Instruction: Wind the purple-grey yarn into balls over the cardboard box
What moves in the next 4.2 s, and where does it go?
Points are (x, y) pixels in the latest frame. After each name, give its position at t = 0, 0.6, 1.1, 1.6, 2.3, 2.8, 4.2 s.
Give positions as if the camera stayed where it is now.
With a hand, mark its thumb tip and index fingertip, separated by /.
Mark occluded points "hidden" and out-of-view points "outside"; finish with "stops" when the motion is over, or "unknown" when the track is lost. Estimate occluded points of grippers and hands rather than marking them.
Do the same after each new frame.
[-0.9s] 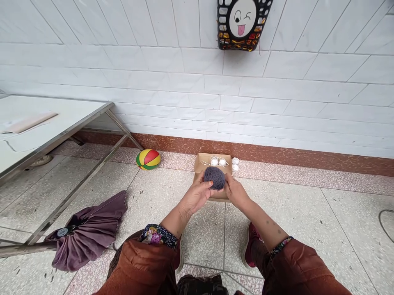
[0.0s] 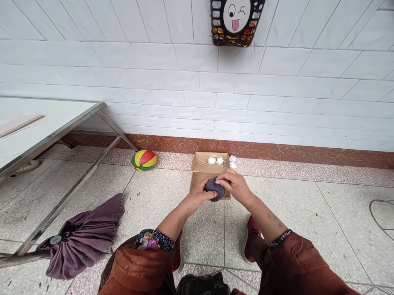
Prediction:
large purple-grey yarn ball: (215, 188) (218, 190) (198, 176) (207, 219) (198, 250) (192, 243) (202, 169)
left hand: (217, 193)/(219, 180) (215, 192)/(221, 174) (203, 180)/(198, 168) (208, 222)/(210, 198) (192, 262)/(203, 226) (197, 256)/(194, 224) (206, 173)/(203, 158)
right hand: (216, 180)/(216, 182) (221, 173)/(221, 176) (208, 200)/(207, 201) (204, 209)/(204, 209) (211, 234)/(207, 235) (201, 268)/(198, 264) (207, 193)/(204, 195)

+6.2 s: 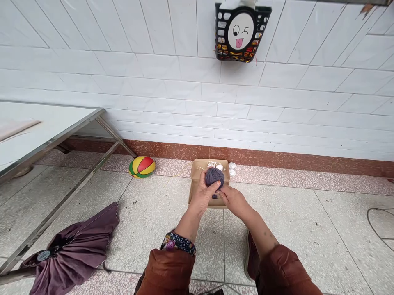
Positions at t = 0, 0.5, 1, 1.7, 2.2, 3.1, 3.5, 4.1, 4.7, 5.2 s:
large purple-grey yarn ball: (214, 179) (221, 191) (218, 188) (215, 189) (219, 194) (222, 197) (227, 201) (211, 183) (229, 206) (214, 189)
left hand: (219, 181)/(213, 169) (223, 194)/(222, 176) (217, 193)/(220, 176) (218, 194)/(217, 177) (216, 200)/(223, 180) (219, 199)/(224, 187) (223, 202)/(230, 192) (215, 186)/(211, 180) (223, 216)/(232, 188) (214, 200)/(215, 179)
right hand: (219, 192)/(215, 192) (227, 180)/(227, 185) (226, 181)/(223, 184) (227, 187)/(226, 189) (225, 182)/(224, 189) (240, 172)/(238, 176) (244, 171)/(243, 177) (233, 202)/(232, 209) (243, 170)/(242, 175) (221, 188)/(220, 189)

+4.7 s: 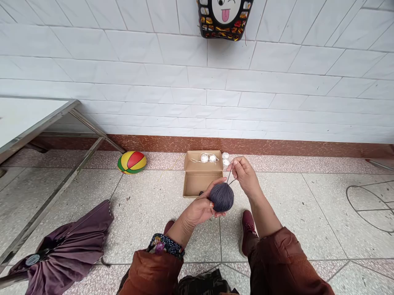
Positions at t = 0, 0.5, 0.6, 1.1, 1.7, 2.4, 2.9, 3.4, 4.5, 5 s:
large purple-grey yarn ball: (221, 197) (205, 181) (202, 177) (205, 179) (207, 180) (207, 185) (211, 184) (198, 177) (197, 175) (212, 184)
left hand: (214, 208)/(224, 179) (206, 192)/(206, 171) (204, 188)/(201, 169) (212, 185)/(203, 172) (205, 187)/(206, 170) (210, 190)/(209, 178) (207, 186)/(209, 174) (202, 181)/(198, 172) (203, 176)/(198, 168) (208, 182)/(212, 171)
right hand: (234, 160)/(233, 165) (213, 180)/(212, 181) (213, 180)/(211, 182) (211, 185)/(212, 191) (218, 174)/(217, 178) (216, 182)/(216, 186) (217, 180)/(214, 182) (208, 193)/(208, 197) (206, 190)/(205, 194) (217, 171)/(217, 176)

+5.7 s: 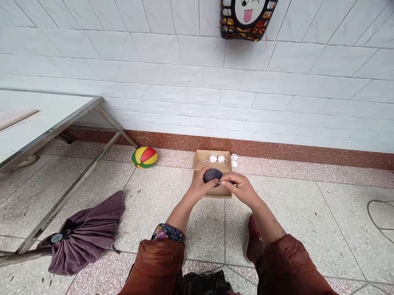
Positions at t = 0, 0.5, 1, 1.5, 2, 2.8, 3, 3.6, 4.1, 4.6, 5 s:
large purple-grey yarn ball: (212, 177) (216, 174) (214, 178) (215, 173) (220, 186) (213, 172) (216, 179) (214, 174) (225, 192) (212, 173) (219, 188)
left hand: (219, 180)/(215, 170) (212, 177)/(216, 167) (219, 180)/(217, 171) (213, 176)/(217, 166) (223, 191)/(220, 170) (215, 176)/(213, 168) (220, 185)/(216, 171) (215, 177)/(214, 168) (224, 195)/(226, 173) (214, 176)/(212, 166) (222, 194)/(220, 172)
right hand: (222, 182)/(220, 184) (226, 176)/(224, 180) (224, 182)/(221, 184) (226, 177)/(224, 180) (227, 178)/(225, 180) (222, 184)/(218, 185) (223, 182)/(222, 184) (223, 182)/(222, 186) (227, 176)/(226, 180) (221, 183)/(220, 186) (225, 179)/(224, 181)

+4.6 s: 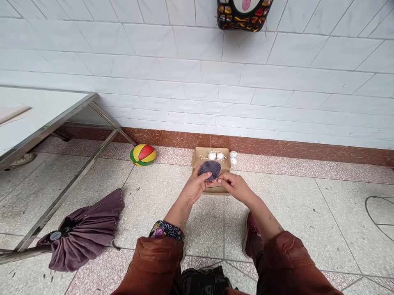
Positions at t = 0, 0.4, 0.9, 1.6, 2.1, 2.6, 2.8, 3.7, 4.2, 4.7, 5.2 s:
large purple-grey yarn ball: (210, 170) (217, 186) (206, 171) (211, 171) (211, 176) (215, 173) (210, 169) (221, 187) (210, 169) (215, 180) (216, 175)
left hand: (212, 174)/(210, 164) (220, 192)/(218, 169) (210, 174)/(206, 164) (211, 177)/(212, 165) (217, 179)/(214, 171) (209, 175)/(217, 166) (208, 171)/(209, 163) (224, 190)/(227, 178) (207, 170)/(210, 164) (218, 179)/(218, 175) (209, 172)/(218, 170)
right hand: (219, 181)/(218, 184) (223, 177)/(222, 179) (215, 185)/(213, 187) (219, 178)/(218, 183) (220, 181)/(218, 183) (225, 174)/(222, 177) (220, 179)/(217, 182) (224, 174)/(225, 177) (222, 177)/(219, 180) stops

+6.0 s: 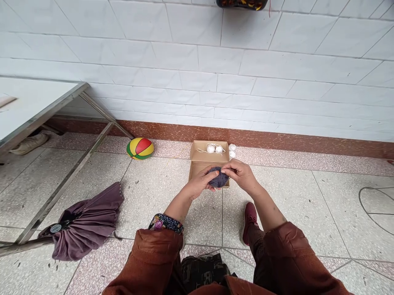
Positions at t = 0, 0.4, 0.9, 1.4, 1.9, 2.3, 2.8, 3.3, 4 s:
large purple-grey yarn ball: (217, 177) (221, 184) (207, 163) (222, 183) (210, 170) (221, 181) (209, 172) (218, 180) (210, 171)
left hand: (219, 172)/(221, 171) (222, 182)/(225, 168) (207, 164)/(209, 158) (217, 183)/(224, 164) (215, 174)/(211, 162) (217, 181)/(223, 165) (214, 174)/(213, 166) (213, 177)/(221, 162) (216, 174)/(209, 161)
right hand: (222, 170)/(222, 172) (224, 167)/(224, 170) (217, 174)/(215, 176) (224, 167)/(223, 170) (221, 172)/(221, 175) (225, 166)/(223, 169) (217, 179)/(216, 181) (222, 166)/(222, 169) (218, 175)/(217, 177)

